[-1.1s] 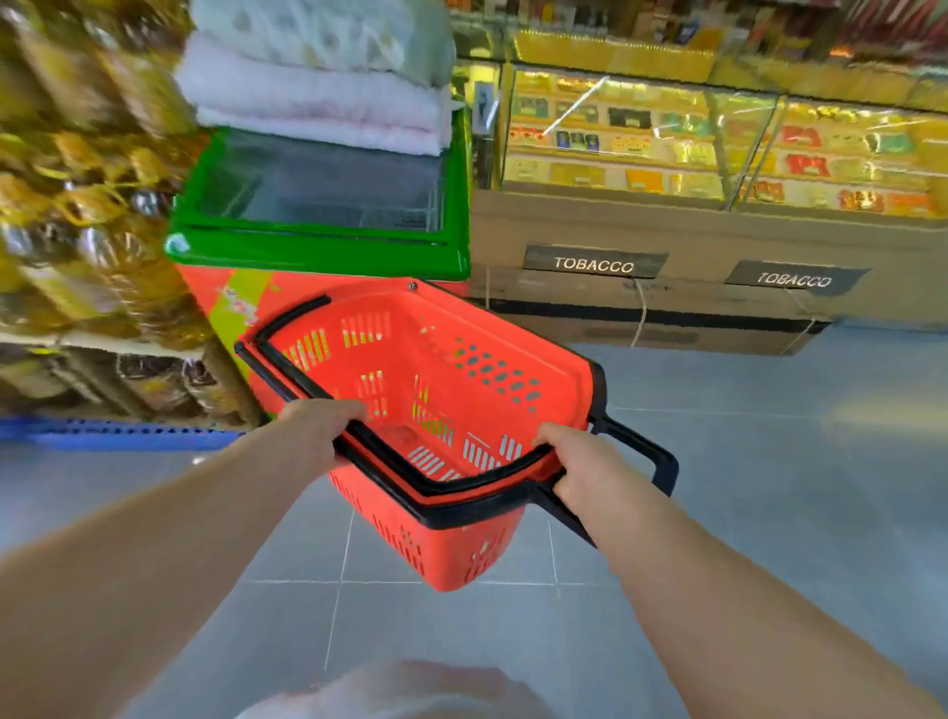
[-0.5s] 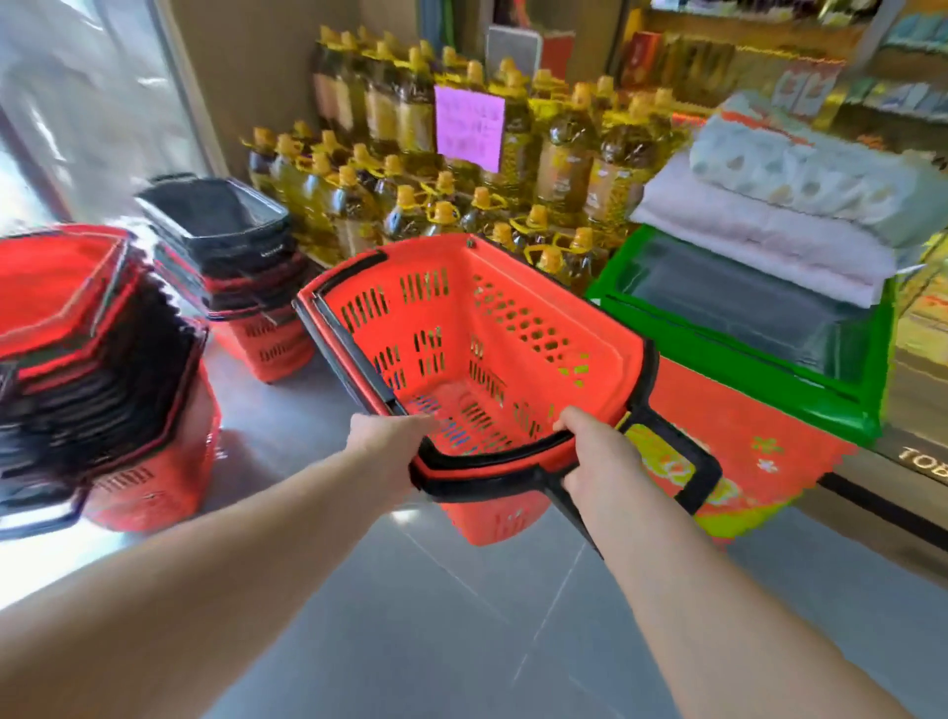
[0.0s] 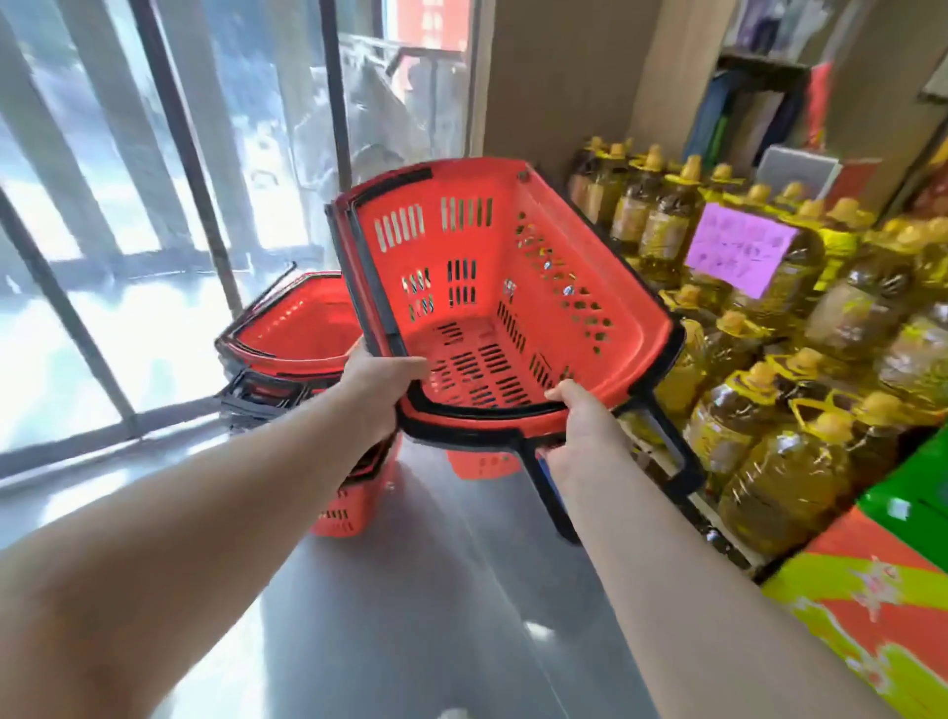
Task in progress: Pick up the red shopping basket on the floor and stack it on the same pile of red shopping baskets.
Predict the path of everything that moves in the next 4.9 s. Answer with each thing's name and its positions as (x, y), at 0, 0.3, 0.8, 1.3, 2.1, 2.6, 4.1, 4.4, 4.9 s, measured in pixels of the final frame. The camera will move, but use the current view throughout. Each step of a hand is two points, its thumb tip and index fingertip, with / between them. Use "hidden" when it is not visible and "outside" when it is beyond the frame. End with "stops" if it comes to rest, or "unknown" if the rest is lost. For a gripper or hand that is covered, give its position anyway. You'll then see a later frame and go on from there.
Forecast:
red shopping basket: (489, 311) (375, 211) (275, 173) (265, 230) (279, 292) (295, 293) (318, 245) (308, 239) (317, 245)
stack of red shopping baskets: (311, 385) (311, 385) (311, 385) (311, 385) (311, 385) (311, 385) (313, 325) (290, 311) (276, 303)
left hand: (429, 378)/(420, 346) (335, 273)/(315, 251) (229, 226)/(214, 203) (217, 253)/(226, 239) (239, 311)/(230, 312) (241, 318)/(235, 309) (287, 266)/(271, 277) (270, 256)/(266, 268) (266, 245)/(280, 238)
right hand: (537, 397)/(549, 390) (415, 281)/(424, 284) (297, 234)/(314, 240) (244, 270)/(260, 280) (252, 338)/(278, 330) (303, 351)/(301, 352) (357, 287)/(356, 281) (309, 266)/(317, 263) (272, 266)/(287, 264)

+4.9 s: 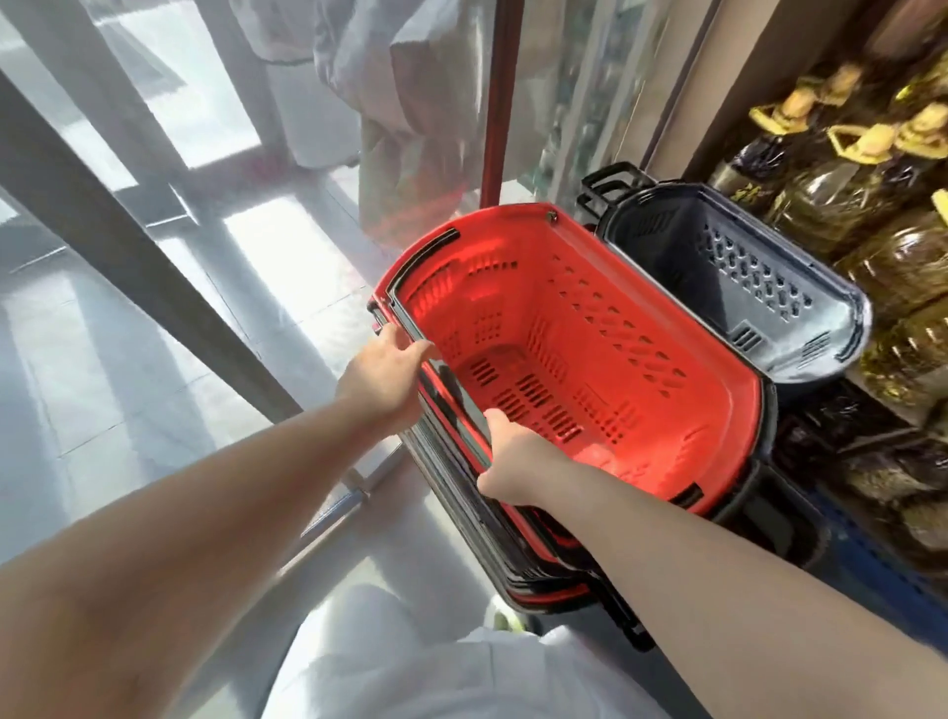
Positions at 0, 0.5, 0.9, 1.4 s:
red shopping basket: (563, 371) (534, 354) (539, 345) (547, 336)
stack of red shopping baskets: (496, 526) (453, 473) (448, 465) (458, 460)
left hand: (421, 389)/(436, 348) (434, 380)/(456, 362) (441, 362)/(464, 354) (450, 358)/(468, 355)
right hand: (488, 475)/(489, 423) (496, 475)/(509, 447) (515, 469)/(525, 454) (527, 466)/(531, 453)

